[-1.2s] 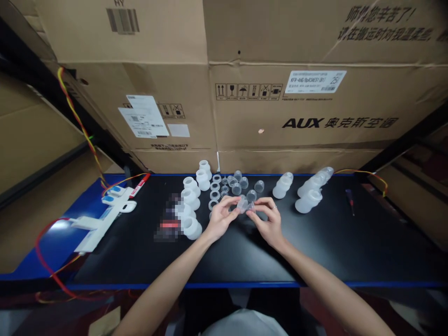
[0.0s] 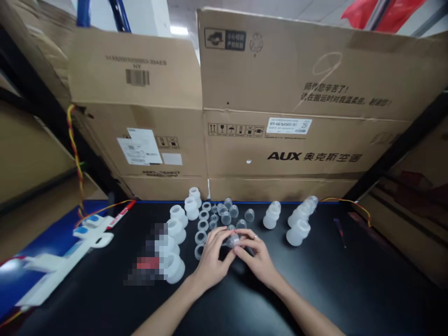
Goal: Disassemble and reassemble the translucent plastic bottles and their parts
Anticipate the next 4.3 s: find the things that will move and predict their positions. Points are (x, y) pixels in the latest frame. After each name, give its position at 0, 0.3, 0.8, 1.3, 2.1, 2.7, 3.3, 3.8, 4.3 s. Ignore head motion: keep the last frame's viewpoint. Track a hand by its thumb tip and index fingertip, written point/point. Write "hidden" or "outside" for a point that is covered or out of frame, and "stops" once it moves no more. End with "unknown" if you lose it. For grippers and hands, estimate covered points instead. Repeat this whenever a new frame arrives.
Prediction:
translucent plastic bottle: (172, 268) (172, 268) (169, 265) (205, 273) (222, 250) (222, 248) (227, 249) (226, 255) (220, 242)
translucent screw collar ring: (233, 241) (233, 242) (239, 237) (241, 239) (237, 243) (238, 241) (242, 248) (239, 248) (230, 232)
clear silicone nipple: (235, 240) (235, 242) (239, 235) (241, 237) (242, 241) (244, 238) (247, 248) (246, 244) (235, 228)
left hand: (232, 248)/(233, 234) (232, 249)/(234, 232) (174, 267)/(147, 260) (205, 272)/(207, 251) (228, 253)/(231, 244) (228, 254)/(228, 238) (226, 257)/(238, 253) (234, 260)/(233, 242) (226, 247)/(223, 230)
right hand: (234, 249)/(230, 247) (235, 250)/(234, 246) (237, 244)/(238, 230) (240, 244)/(238, 230) (239, 249)/(235, 233) (246, 245)/(248, 218) (244, 228)/(251, 257) (239, 244)/(241, 241) (243, 235)/(236, 225)

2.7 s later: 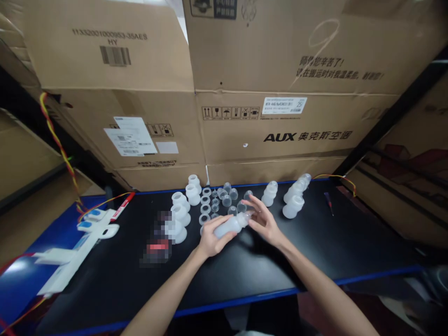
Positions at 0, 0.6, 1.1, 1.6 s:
translucent screw collar ring: (242, 219) (246, 225) (243, 225) (234, 212)
clear silicone nipple: (247, 217) (250, 224) (249, 221) (238, 209)
left hand: (234, 231)/(233, 217) (232, 234)/(242, 230) (240, 236)/(237, 221) (232, 225)/(227, 211)
right hand: (250, 222)/(249, 198) (246, 208)/(255, 232) (243, 221)/(244, 219) (246, 214)/(239, 206)

